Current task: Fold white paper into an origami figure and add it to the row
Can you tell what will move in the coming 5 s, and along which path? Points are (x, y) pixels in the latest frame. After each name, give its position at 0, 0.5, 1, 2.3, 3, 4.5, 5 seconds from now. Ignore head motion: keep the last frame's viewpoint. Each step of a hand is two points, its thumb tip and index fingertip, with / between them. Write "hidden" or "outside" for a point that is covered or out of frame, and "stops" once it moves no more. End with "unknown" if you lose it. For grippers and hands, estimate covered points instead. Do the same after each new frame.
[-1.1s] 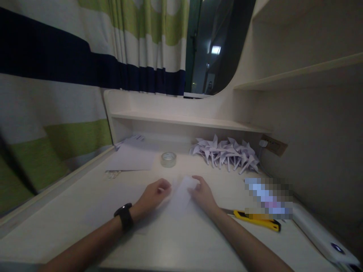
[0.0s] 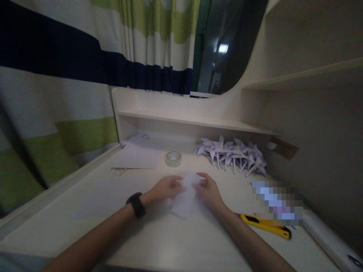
narrow white paper strip: (187, 195) (182, 175) (185, 174) (188, 182) (188, 185) (188, 183) (188, 187)
left hand: (184, 189)/(184, 182) (181, 172)/(180, 169) (179, 175)/(177, 172) (181, 182)/(180, 184) (179, 184)/(180, 188) (182, 186)/(185, 185) (183, 186)/(185, 189)
right hand: (193, 185)/(195, 176) (192, 182)/(194, 179) (197, 179)/(198, 169) (197, 185)/(196, 183) (197, 188)/(194, 189) stops

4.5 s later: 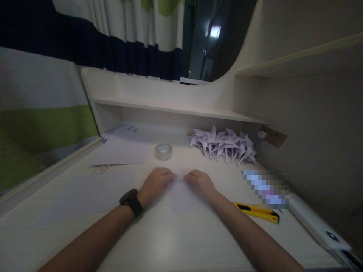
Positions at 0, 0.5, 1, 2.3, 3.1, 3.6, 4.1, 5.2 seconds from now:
left hand: (173, 180)/(177, 179) (174, 180)/(177, 183) (177, 184)/(175, 185) (175, 186)/(176, 187) (173, 185)/(172, 186) (172, 185)/(174, 185) (170, 183)/(170, 184) (169, 185)/(169, 186)

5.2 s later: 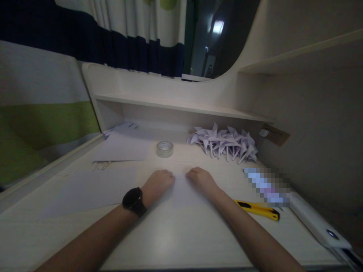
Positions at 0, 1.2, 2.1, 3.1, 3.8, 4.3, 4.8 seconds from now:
narrow white paper strip: (180, 177) (180, 174) (182, 174) (182, 175) (181, 176) (181, 175) (180, 166)
left hand: (170, 182)/(170, 182) (171, 177)/(171, 178) (172, 175)/(176, 174) (173, 177)/(179, 173) (175, 178)/(177, 175) (176, 177)/(178, 175) (171, 165)/(170, 163)
right hand: (191, 179)/(188, 180) (190, 175)/(186, 175) (190, 169)/(189, 172) (187, 174)/(184, 173) (185, 177)/(183, 175) (187, 174)/(185, 175) (192, 167)/(190, 167)

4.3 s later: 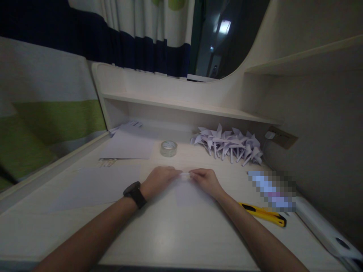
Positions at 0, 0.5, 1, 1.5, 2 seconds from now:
narrow white paper strip: (185, 175) (184, 165) (185, 172) (184, 176) hidden
left hand: (179, 177)/(182, 174) (174, 164)/(174, 162) (178, 172)/(180, 171) (177, 178)/(181, 179) (181, 179)/(185, 176)
right hand: (191, 174)/(188, 175) (196, 167)/(194, 167) (193, 170)/(192, 173) (189, 178)/(185, 178) (190, 180)/(182, 178)

